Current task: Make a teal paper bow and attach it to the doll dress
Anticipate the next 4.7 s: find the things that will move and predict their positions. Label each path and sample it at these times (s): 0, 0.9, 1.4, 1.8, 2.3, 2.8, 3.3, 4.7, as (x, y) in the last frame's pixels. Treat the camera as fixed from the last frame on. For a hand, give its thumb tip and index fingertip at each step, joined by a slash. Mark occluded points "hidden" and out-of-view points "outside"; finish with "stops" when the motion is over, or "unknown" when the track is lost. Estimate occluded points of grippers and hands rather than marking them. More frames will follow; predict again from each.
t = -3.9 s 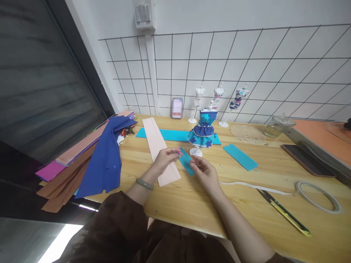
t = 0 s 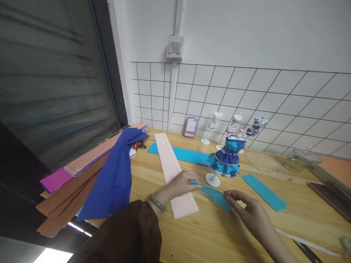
teal paper piece with white taped edge: (215, 197) (244, 190) (254, 195) (253, 199) (212, 203) (207, 195) (210, 214) (210, 202)
left hand: (203, 189)/(202, 185) (187, 169)/(189, 169) (187, 170)/(190, 171) (188, 171)/(191, 173) (213, 197)/(212, 200) (204, 188)/(202, 174) (210, 205)/(212, 188) (210, 201)/(203, 199)
right hand: (227, 197)/(224, 196) (259, 199)/(257, 195) (271, 201)/(268, 203) (270, 204)/(266, 203) (220, 226)/(209, 217) (225, 229)/(221, 215) (217, 209)/(220, 210) (256, 224)/(253, 220)

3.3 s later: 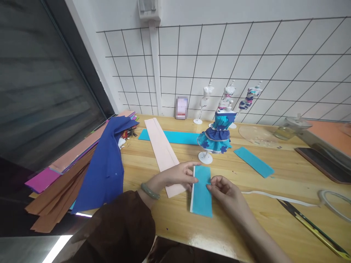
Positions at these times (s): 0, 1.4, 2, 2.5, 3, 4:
teal paper piece with white taped edge: (201, 191) (201, 179) (199, 177) (197, 175) (193, 176) (194, 176)
black and yellow thread snips: (313, 228) (313, 228) (316, 209) (318, 200) (307, 223) outside
long white tape backing strip: (273, 196) (273, 196) (273, 196) (273, 196) (274, 215) (325, 199)
left hand: (200, 183)/(203, 166) (200, 179)/(195, 178) (198, 177)/(193, 175) (196, 174)/(194, 173) (195, 168)/(194, 157) (280, 186)/(281, 182)
right hand: (208, 185)/(211, 185) (244, 193)/(242, 189) unknown

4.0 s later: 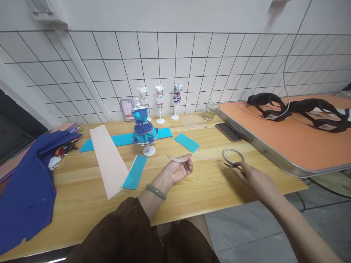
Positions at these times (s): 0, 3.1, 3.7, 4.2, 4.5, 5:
teal paper piece with white taped edge: (134, 172) (134, 172) (138, 174) (138, 174) (139, 178) (145, 170)
black and yellow thread snips: (235, 167) (197, 162) (198, 159) (197, 159) (196, 159) (192, 162)
left hand: (190, 158)/(191, 155) outside (137, 166)/(135, 167) (138, 164)/(137, 166) (140, 170)/(141, 166) (144, 166)/(146, 164)
right hand: (233, 170)/(235, 169) (198, 165)/(200, 158) (201, 162)/(202, 158) (200, 162)/(202, 156) (200, 163)/(201, 157) (158, 166)/(157, 162)

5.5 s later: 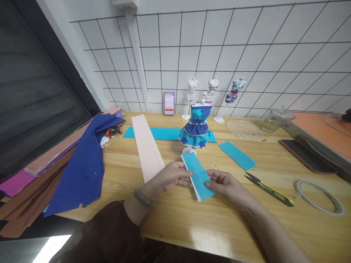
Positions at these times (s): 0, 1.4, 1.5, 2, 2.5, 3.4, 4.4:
teal paper piece with white taped edge: (198, 176) (197, 162) (197, 163) (200, 181) (188, 207) (194, 185) (199, 181)
left hand: (196, 174)/(198, 171) (190, 166)/(189, 163) (192, 170)/(192, 167) (196, 184)/(204, 186) (206, 188)/(205, 190) (203, 187)/(204, 179) (197, 187)/(195, 186)
right hand: (206, 183)/(197, 174) (223, 168)/(221, 155) (224, 166)/(222, 155) (225, 168)/(220, 155) (207, 180)/(202, 167) (214, 170)/(211, 163) (213, 171)/(212, 163)

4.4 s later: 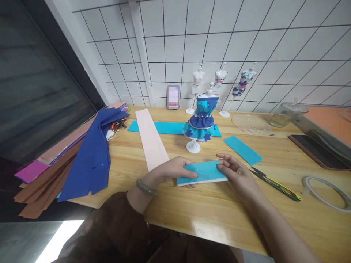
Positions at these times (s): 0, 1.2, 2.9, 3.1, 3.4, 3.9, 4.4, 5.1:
teal paper piece with white taped edge: (203, 173) (202, 167) (195, 170) (194, 170) (192, 169) (194, 169) (196, 173) (196, 173)
black and yellow thread snips: (276, 185) (276, 185) (235, 185) (223, 181) (216, 181) (219, 182) (218, 183) (221, 181)
left hand: (200, 178)/(199, 178) (201, 164)/(202, 166) (200, 171)/(202, 170) (199, 170)/(201, 169) (199, 172)/(199, 168) (202, 176)/(202, 169) (205, 181)/(205, 171) (204, 180)/(204, 172)
right hand: (217, 164)/(216, 156) (215, 163)/(215, 158) (236, 186)/(227, 188) (224, 177)/(223, 190) (217, 177)/(217, 191) (219, 179)/(219, 193) (219, 179)/(217, 194) (220, 176)/(220, 190)

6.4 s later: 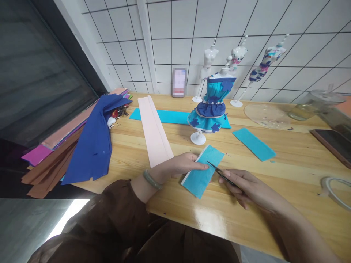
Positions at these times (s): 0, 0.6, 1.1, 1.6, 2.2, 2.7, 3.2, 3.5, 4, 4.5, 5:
teal paper piece with white taped edge: (202, 171) (202, 170) (202, 170) (202, 170) (201, 164) (206, 157) (216, 157) (214, 157) (211, 155) (220, 181) (213, 190)
black and yellow thread snips: (225, 177) (225, 176) (225, 176) (225, 176) (224, 160) (235, 165) stops
left hand: (210, 167)/(211, 173) (211, 167)/(213, 171) (210, 167)/(213, 170) (209, 166)/(212, 169) (204, 157)/(209, 160) (205, 150)/(212, 153) (206, 150)/(212, 156) (203, 147)/(209, 155) (199, 144)/(205, 151) (215, 171)/(212, 179) (215, 177)/(202, 185)
right hand: (223, 172)/(219, 185) (223, 171)/(219, 184) (223, 172)/(219, 185) (224, 171)/(220, 185) (224, 169)/(225, 155) (214, 172)/(221, 167) (211, 179)/(218, 180) (211, 179)/(217, 182) (213, 178)/(214, 180) (222, 177)/(217, 173) (225, 182)/(219, 178)

